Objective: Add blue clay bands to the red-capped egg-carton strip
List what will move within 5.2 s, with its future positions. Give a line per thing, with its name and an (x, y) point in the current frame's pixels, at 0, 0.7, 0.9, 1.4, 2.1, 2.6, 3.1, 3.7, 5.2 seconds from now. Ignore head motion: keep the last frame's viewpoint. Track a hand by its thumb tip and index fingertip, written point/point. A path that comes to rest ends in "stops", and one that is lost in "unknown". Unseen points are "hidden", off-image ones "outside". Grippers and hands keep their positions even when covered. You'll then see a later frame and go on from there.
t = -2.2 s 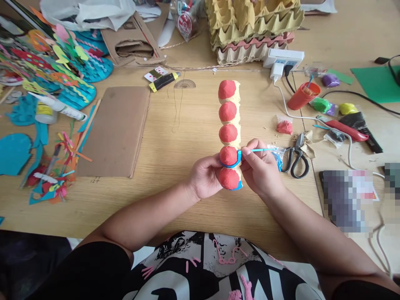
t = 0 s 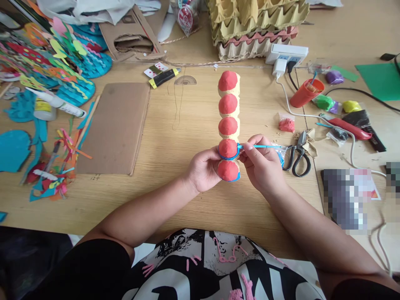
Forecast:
red-capped egg-carton strip: (229, 127) (227, 124) (230, 128) (225, 123) (228, 124) (232, 128) (233, 128) (234, 127) (238, 128)
thin blue sculpting tool: (261, 147) (258, 144) (260, 140) (243, 153) hidden hidden hidden hidden hidden
left hand: (225, 152)/(231, 148) (223, 151)/(225, 146) (222, 147)/(226, 142) (219, 148)/(221, 146) (220, 151)/(220, 148) (224, 155)/(223, 154) (221, 156)/(222, 156) stops
right hand: (245, 142)/(249, 147) (247, 139)/(251, 145) (240, 141)/(247, 145) (234, 163)/(236, 165) (237, 162)/(244, 167) (236, 154)/(236, 161) (241, 152)/(236, 159) (239, 154)/(236, 161) (247, 148)/(243, 161)

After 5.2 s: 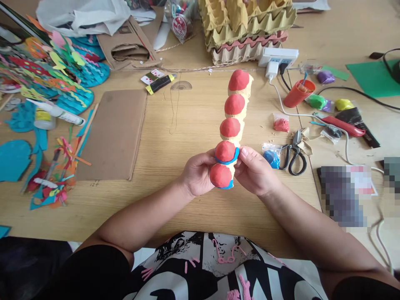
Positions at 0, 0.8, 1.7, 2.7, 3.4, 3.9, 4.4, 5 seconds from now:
red-capped egg-carton strip: (232, 130) (231, 130) (230, 132) (230, 131) (233, 133) (232, 135) (230, 139) (229, 139)
left hand: (219, 157)/(221, 158) (221, 157)/(218, 160) (223, 156)/(219, 160) (223, 153)/(228, 151) (226, 154)/(234, 150) (227, 159)/(230, 152) (223, 162)/(229, 157) (220, 162)/(226, 162)
right hand: (241, 149)/(238, 162) (234, 158)/(236, 160) (231, 157)/(237, 161) (235, 157)/(231, 154) (241, 159)/(236, 154) (237, 162)/(234, 157) (235, 165)/(233, 161) (236, 166)/(233, 162)

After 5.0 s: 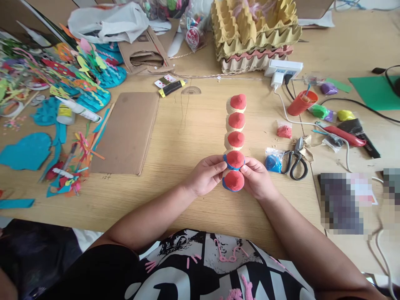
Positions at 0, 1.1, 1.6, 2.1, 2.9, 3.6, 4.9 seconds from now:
left hand: (227, 162)/(232, 163) (225, 159)/(228, 167) (227, 160)/(229, 167) (228, 161)/(229, 168) (228, 162)/(229, 169) (229, 166)/(231, 170) (227, 159)/(228, 171)
right hand: (241, 167)/(238, 163) (245, 164)/(235, 165) (246, 162)/(239, 167) (247, 161)/(239, 168) (247, 161)/(243, 170) (246, 158)/(242, 170) (244, 158)/(239, 166)

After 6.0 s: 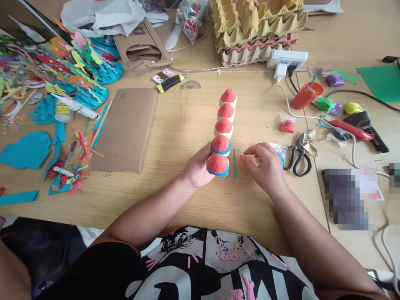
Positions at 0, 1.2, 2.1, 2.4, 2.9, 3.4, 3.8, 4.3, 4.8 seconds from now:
red-capped egg-carton strip: (224, 131) hidden (235, 146) (234, 141) (234, 138) (236, 139) (234, 137) (231, 136) (230, 135)
thin blue sculpting tool: (236, 163) (267, 153) (258, 160) (260, 158) (261, 159) (266, 170) (261, 168) (264, 168) (263, 172)
right hand: (243, 155)/(243, 156) (256, 157)/(255, 156) (244, 164)/(247, 162) (246, 164)/(249, 162) (243, 164)/(247, 163) (243, 168)/(244, 170) (239, 168)/(247, 168) (243, 166)/(250, 168) (244, 170)/(242, 169)

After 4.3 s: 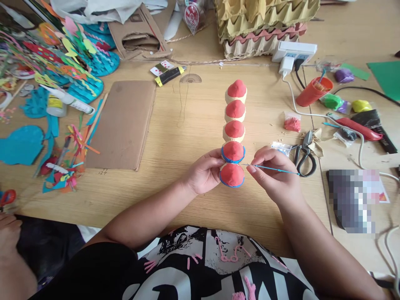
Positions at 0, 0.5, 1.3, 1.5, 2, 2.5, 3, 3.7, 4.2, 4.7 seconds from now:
left hand: (225, 156)/(232, 152) (225, 156)/(232, 153) (227, 162)/(233, 156) (228, 161)/(233, 158) (229, 162)/(236, 158) (229, 164)/(236, 159) stops
right hand: (246, 166)/(253, 168) (247, 171)/(245, 169) (247, 164)/(249, 165) (244, 165)/(248, 166) (244, 166)/(249, 168) (244, 165)/(249, 167) (246, 165)/(251, 169) (244, 169)/(249, 172) (243, 170)/(252, 175) (244, 170)/(252, 174)

